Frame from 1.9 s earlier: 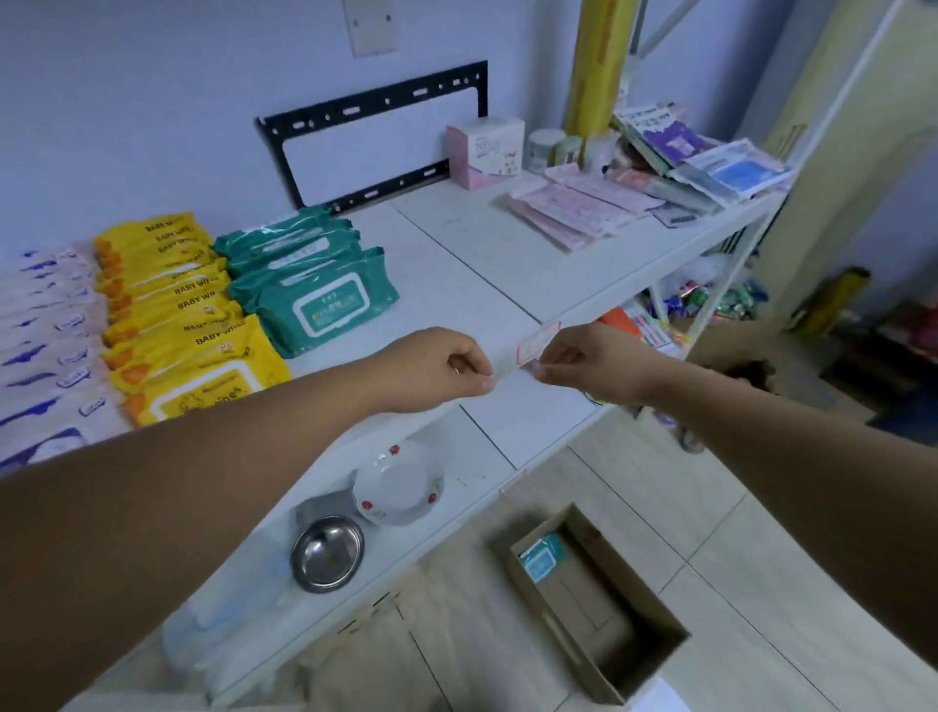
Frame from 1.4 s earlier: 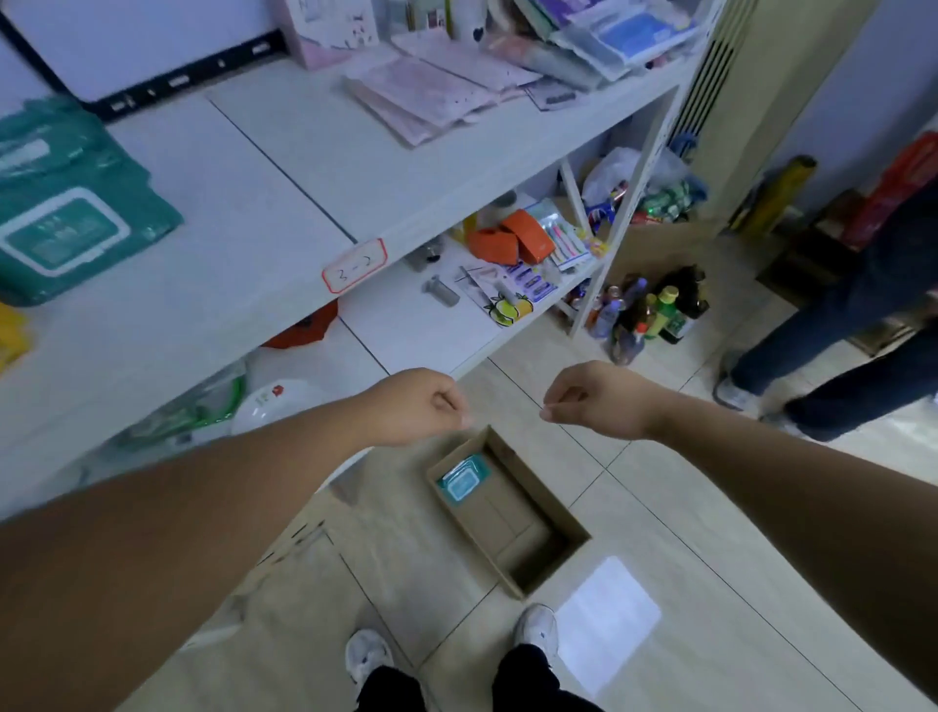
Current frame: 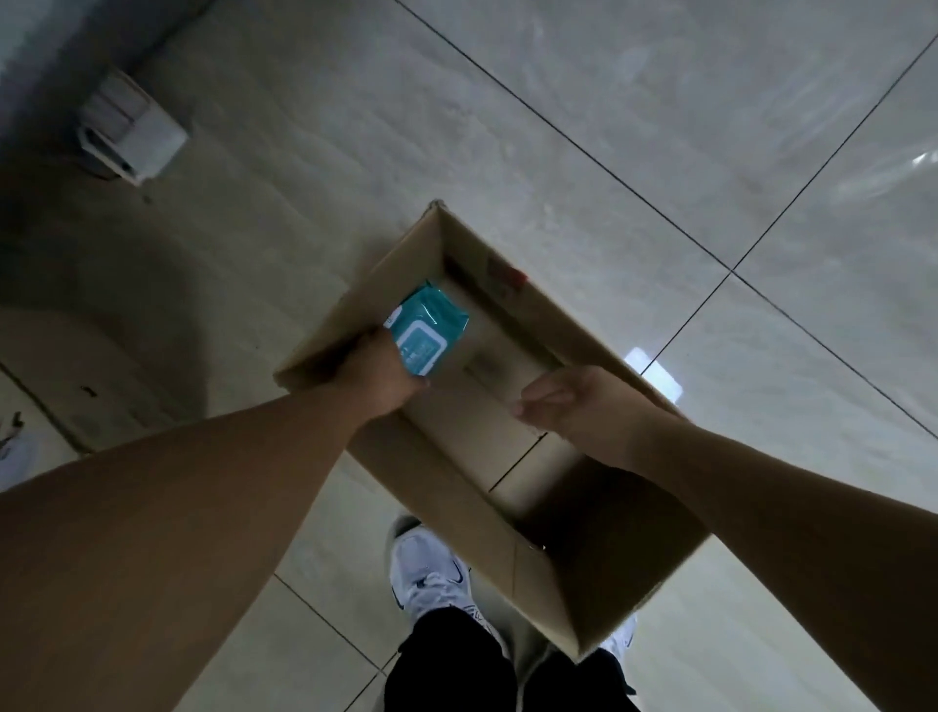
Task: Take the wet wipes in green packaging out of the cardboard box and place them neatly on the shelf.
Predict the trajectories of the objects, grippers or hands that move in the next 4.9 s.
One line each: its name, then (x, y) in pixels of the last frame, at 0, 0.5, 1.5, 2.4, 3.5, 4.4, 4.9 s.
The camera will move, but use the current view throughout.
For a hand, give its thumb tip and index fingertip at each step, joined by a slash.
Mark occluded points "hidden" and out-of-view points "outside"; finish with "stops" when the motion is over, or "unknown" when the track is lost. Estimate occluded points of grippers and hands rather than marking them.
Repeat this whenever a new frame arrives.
green wet wipes pack: (421, 333) (464, 375) hidden hidden hidden hidden hidden
left hand: (432, 390)/(404, 345) (464, 407)/(421, 350) unknown
right hand: (513, 409)/(521, 403) (507, 430)/(518, 427) unknown

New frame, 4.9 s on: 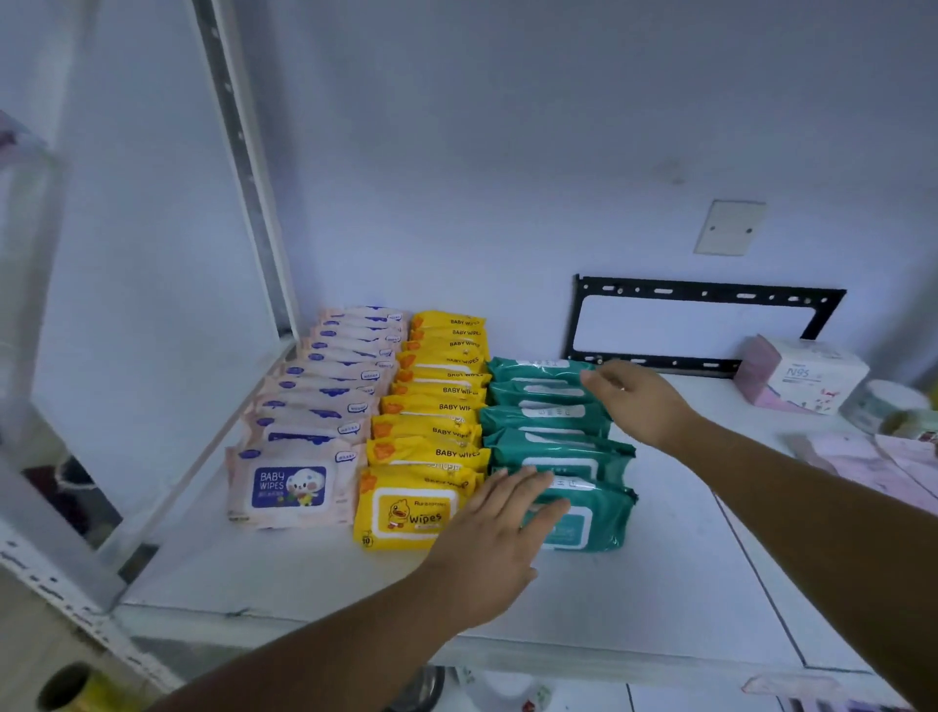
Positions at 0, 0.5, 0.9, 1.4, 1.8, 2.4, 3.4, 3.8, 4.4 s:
green wet wipes pack: (569, 515) (583, 506) (578, 504) (559, 506) (559, 506) (559, 506) (572, 502) (542, 507) (573, 507)
left hand: (531, 577)/(556, 499) (532, 510)/(558, 467) (532, 500)/(554, 470) (443, 484)/(426, 447) (301, 515)/(302, 422) (294, 502)/(328, 421) (311, 489)/(321, 416) (495, 546)/(502, 461) (549, 525)/(562, 444)
right hand: (583, 370)/(588, 390) (508, 345)/(516, 357) (512, 353)/(513, 374) (505, 352)/(521, 368) (442, 383)/(460, 385) (408, 530)/(410, 436) (444, 512)/(454, 423) (553, 512)/(580, 432) (535, 339)/(540, 356)

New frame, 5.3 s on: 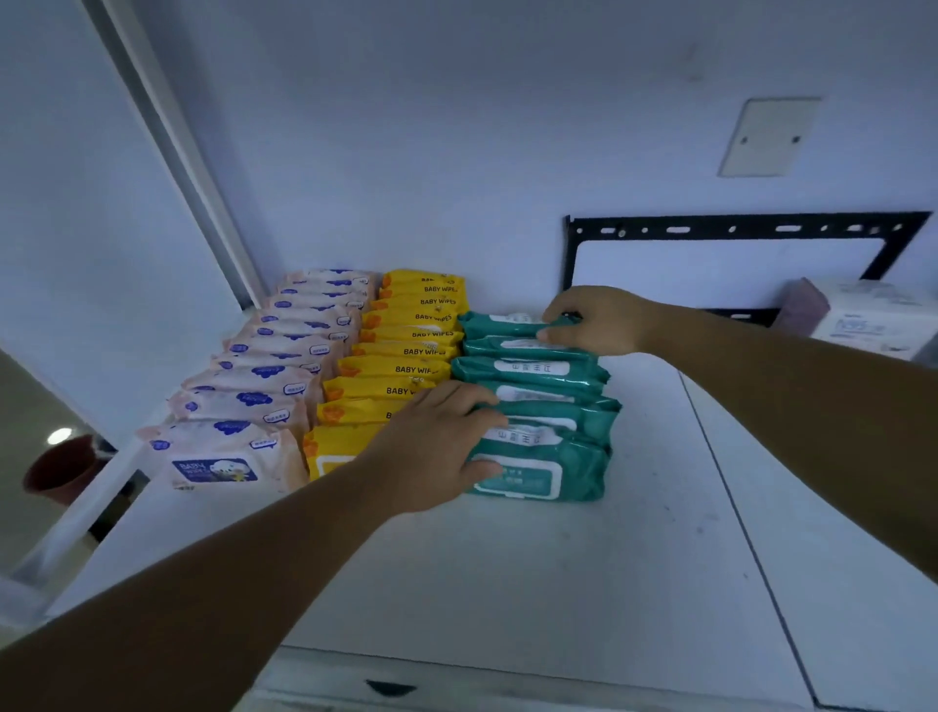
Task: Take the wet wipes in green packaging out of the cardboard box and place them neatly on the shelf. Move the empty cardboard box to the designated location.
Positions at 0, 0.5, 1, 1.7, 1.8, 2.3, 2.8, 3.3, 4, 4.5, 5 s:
left hand: (502, 458)/(505, 410) (544, 574)/(551, 550) outside outside outside outside outside outside outside outside outside
right hand: (538, 334)/(545, 322) (715, 554)/(731, 524) outside outside outside outside outside outside outside unknown

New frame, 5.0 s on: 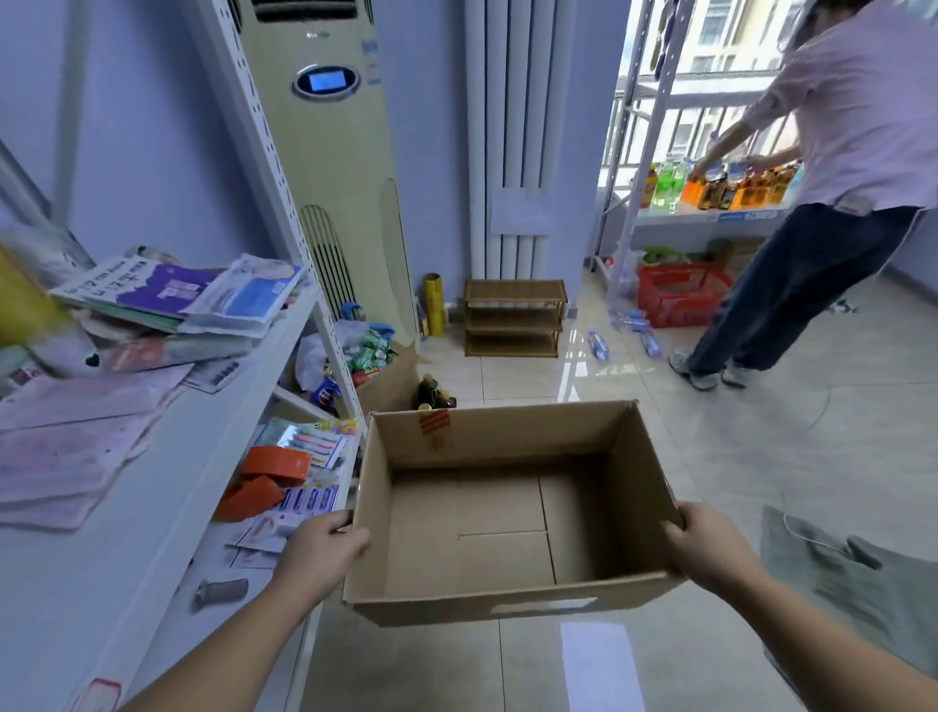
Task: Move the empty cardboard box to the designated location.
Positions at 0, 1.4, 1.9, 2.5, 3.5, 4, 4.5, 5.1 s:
open brown cardboard box: (513, 512) (538, 310) (534, 272) (536, 229) (524, 236) (522, 254) stops
left hand: (364, 540)/(360, 544) (457, 313)/(458, 318) (461, 270)/(462, 275) (481, 228)/(478, 232) (479, 241)/(476, 245) (481, 256)/(482, 255) stops
right hand: (666, 529)/(669, 545) (630, 316)/(631, 324) (613, 276)/(611, 283) (598, 230)/(597, 231) (571, 233)/(571, 235) (566, 255)/(564, 258) stops

